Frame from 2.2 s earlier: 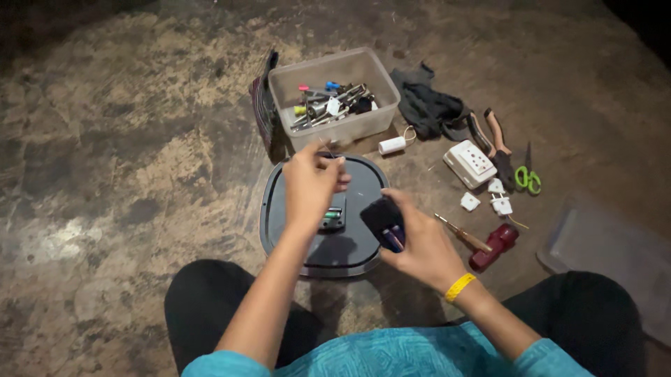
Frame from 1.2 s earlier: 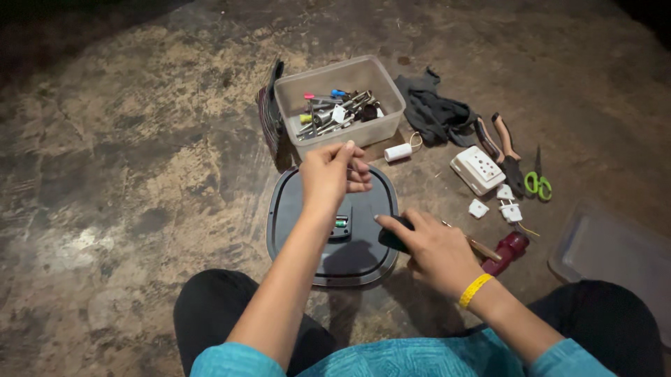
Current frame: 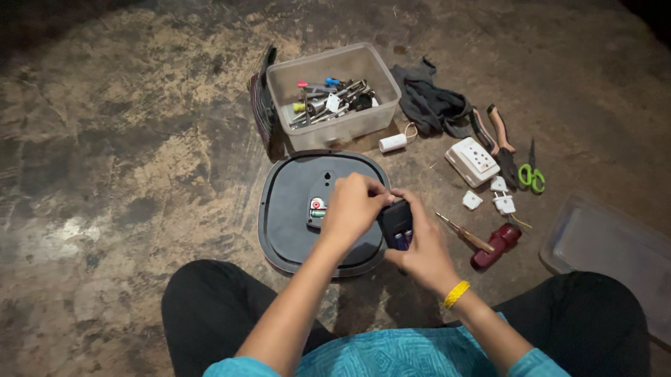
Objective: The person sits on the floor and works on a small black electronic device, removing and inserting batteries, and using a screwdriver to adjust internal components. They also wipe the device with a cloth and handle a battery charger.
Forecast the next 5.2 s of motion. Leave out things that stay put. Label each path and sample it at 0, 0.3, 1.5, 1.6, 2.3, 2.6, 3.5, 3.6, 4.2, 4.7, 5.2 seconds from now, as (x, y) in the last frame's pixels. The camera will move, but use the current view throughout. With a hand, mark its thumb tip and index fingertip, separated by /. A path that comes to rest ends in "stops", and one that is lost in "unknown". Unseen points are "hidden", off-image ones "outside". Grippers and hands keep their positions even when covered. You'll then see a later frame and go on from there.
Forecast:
small black battery-powered device: (397, 225) (415, 236) (422, 238) (431, 242) (426, 243) (413, 259) (431, 241) (427, 234) (408, 203) (415, 198) (415, 198)
tester screwdriver with amber handle: (465, 234) (465, 234) (465, 234) (465, 234) (465, 234) (465, 234) (465, 234) (465, 234) (465, 234) (465, 234) (418, 226)
left hand: (391, 197)/(385, 191) (399, 195)/(401, 197) (402, 176)/(404, 176) (405, 183)/(406, 175) (403, 171)/(404, 175) (366, 147)/(367, 152) (334, 189)/(327, 174) (335, 202)/(323, 181) (347, 232)/(305, 195) (348, 229)/(308, 194) (355, 243)/(317, 209)
right hand: (391, 255)/(399, 196) (414, 254)/(401, 192) (396, 221)/(412, 204) (409, 216)/(404, 205) (400, 214)/(400, 209) (389, 238)/(394, 228) (420, 226)/(431, 207) (418, 218)/(429, 202) (405, 192)/(438, 180) (463, 181)/(476, 169) (478, 228)/(490, 222)

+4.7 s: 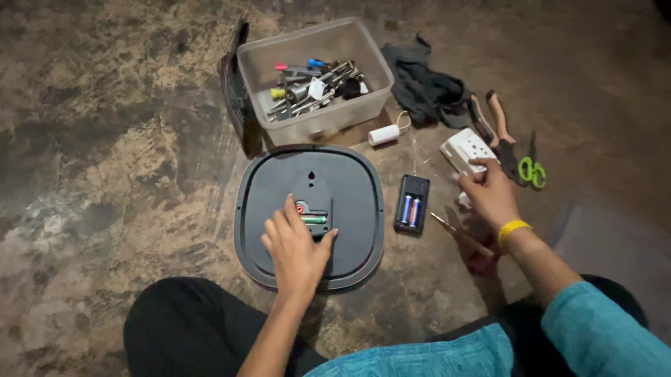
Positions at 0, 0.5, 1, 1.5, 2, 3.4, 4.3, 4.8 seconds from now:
tester screwdriver with amber handle: (461, 235) (416, 231) (374, 229) (352, 235) (349, 234) (372, 228) (351, 216) (355, 222)
green AA battery: (313, 219) (313, 219) (313, 219) (313, 219) (313, 219) (313, 219) (313, 219) (317, 237)
left hand: (335, 234)/(289, 196) (342, 248)/(300, 212) (328, 256)/(306, 220) (332, 256)/(305, 216) (331, 256)/(307, 216) (331, 254)/(307, 219) stops
right hand: (459, 178)/(473, 164) (474, 228)/(486, 221) (388, 233)/(389, 221) (366, 240)/(368, 232) (366, 235)/(369, 234) (378, 229)/(378, 223) (360, 221)/(354, 218) (355, 236)/(359, 222)

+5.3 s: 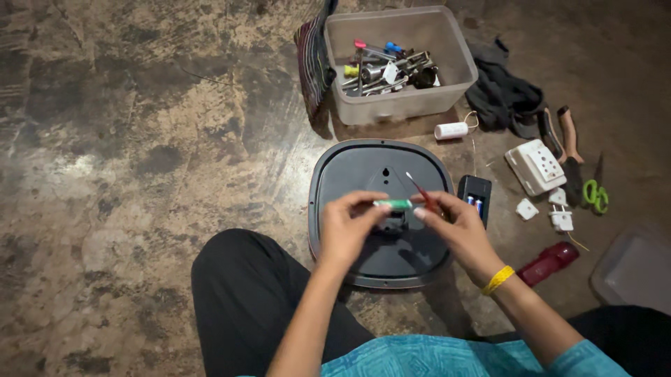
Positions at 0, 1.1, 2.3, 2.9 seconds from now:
tester screwdriver with amber handle: (428, 199) (406, 211) (421, 241) (421, 241)
green AA battery: (392, 204) (336, 192) (346, 191) (329, 184)
dark grey cloth: (503, 92) (503, 92) (503, 92) outside
left hand: (384, 207)/(384, 196) (342, 192)/(340, 187) (339, 184)/(350, 187) (321, 184)/(328, 178)
right hand: (423, 217)/(418, 206) (382, 233)/(371, 213) (494, 122)/(487, 108) outside

